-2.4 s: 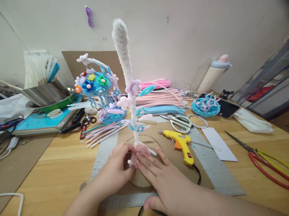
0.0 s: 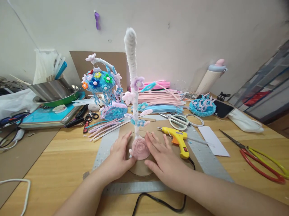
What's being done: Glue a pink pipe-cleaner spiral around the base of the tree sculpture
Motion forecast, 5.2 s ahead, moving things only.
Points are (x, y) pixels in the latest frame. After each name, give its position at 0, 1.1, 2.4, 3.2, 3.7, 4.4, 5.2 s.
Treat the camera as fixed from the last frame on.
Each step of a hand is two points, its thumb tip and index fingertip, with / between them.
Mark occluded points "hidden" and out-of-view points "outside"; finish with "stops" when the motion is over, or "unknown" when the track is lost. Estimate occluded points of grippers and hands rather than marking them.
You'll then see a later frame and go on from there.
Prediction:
right hand: (147, 159)/(143, 137) (142, 173)/(137, 148) (147, 161)/(138, 145) (142, 168)/(135, 156) (137, 170)/(133, 146) (134, 175)/(131, 146) (135, 174)/(132, 146)

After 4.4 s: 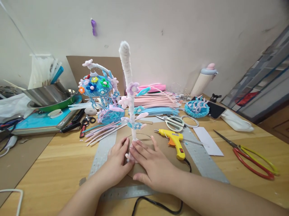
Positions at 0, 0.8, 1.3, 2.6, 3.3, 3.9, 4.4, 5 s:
right hand: (132, 179)/(129, 150) (132, 178)/(130, 150) (155, 156)/(143, 148) (153, 159)/(142, 157) (139, 164)/(131, 155) (140, 167)/(131, 154) (145, 164)/(138, 148) (147, 162)/(144, 138)

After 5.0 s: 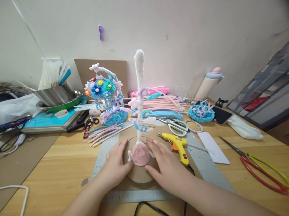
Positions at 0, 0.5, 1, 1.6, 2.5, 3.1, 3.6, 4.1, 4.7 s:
pipe-cleaner tree sculpture on round cardboard base: (139, 137) (146, 141) (148, 142) (148, 143) (147, 143) (148, 142) (151, 141) (151, 141) (153, 139)
yellow hot glue gun: (178, 143) (178, 143) (178, 143) (178, 143) (176, 142) (215, 144) (221, 164) (187, 165) (194, 162)
left hand: (130, 160)/(128, 140) (125, 150)/(122, 137) (127, 159)/(128, 154) (128, 159)/(130, 152) (131, 166)/(130, 151) (134, 176)/(131, 152) (146, 192)/(138, 160) (138, 174)/(139, 161) (141, 159)/(133, 150)
right hand: (150, 165)/(147, 142) (154, 163)/(150, 149) (158, 173)/(154, 167) (158, 172)/(154, 167) (175, 147)/(184, 152) (214, 145)/(212, 153) (208, 167)/(209, 178) (178, 165)/(172, 160) (186, 159)/(184, 155)

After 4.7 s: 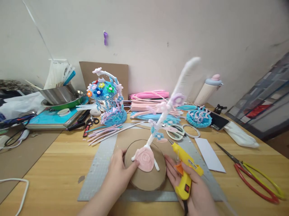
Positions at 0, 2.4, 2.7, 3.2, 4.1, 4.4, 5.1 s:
pipe-cleaner tree sculpture on round cardboard base: (149, 142) (133, 142) (134, 142) (134, 142) (134, 141) stops
yellow hot glue gun: (186, 166) hidden hidden hidden (155, 179) stops
left hand: (136, 160)/(129, 151) (123, 158)/(118, 147) (124, 159)/(119, 147) (124, 158)/(119, 147) (125, 160)/(119, 148) stops

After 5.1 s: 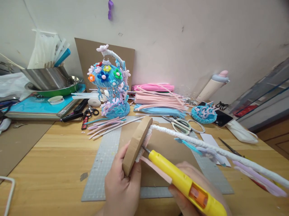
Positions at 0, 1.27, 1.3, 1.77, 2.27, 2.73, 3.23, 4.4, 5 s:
pipe-cleaner tree sculpture on round cardboard base: (145, 134) (146, 134) (146, 134) (146, 134) (145, 134) (145, 134) (144, 134) (142, 133) (143, 127)
yellow hot glue gun: (184, 182) (189, 176) (190, 177) (186, 174) (188, 173) (187, 164) (184, 167) (184, 151) (179, 132)
left hand: (137, 157)/(130, 144) (137, 157)/(130, 144) (137, 157)/(130, 144) (137, 158)/(130, 144) (137, 157)/(129, 145) (137, 157)/(127, 144) (137, 156)/(125, 143) (135, 149)/(122, 139) (137, 144)/(126, 135)
right hand: (172, 184)/(174, 186) (178, 174)/(177, 174) (178, 174)/(177, 173) (176, 176)/(174, 176) (176, 174)/(176, 176) (177, 166)/(178, 170) (175, 168)/(179, 177) (175, 152)/(171, 150) (177, 141)/(182, 150)

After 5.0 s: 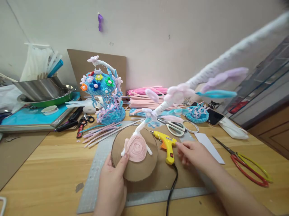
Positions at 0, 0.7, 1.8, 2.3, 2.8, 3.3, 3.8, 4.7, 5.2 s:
pipe-cleaner tree sculpture on round cardboard base: (137, 132) (141, 123) (128, 144) stops
left hand: (131, 150)/(121, 141) (144, 144)/(132, 137) (127, 156)/(122, 149) (126, 159)/(123, 151) (136, 160)/(138, 163) (128, 157)/(128, 163) (128, 156)/(128, 160) (129, 156)/(127, 160) (129, 152)/(129, 154)
right hand: (171, 143)/(176, 152) (156, 143)/(151, 136) (166, 139)/(161, 136) (163, 169)/(145, 166) (159, 168)/(142, 165) (156, 168)/(141, 163) (152, 171)/(139, 164) (152, 171)/(137, 161) (151, 171)/(137, 161)

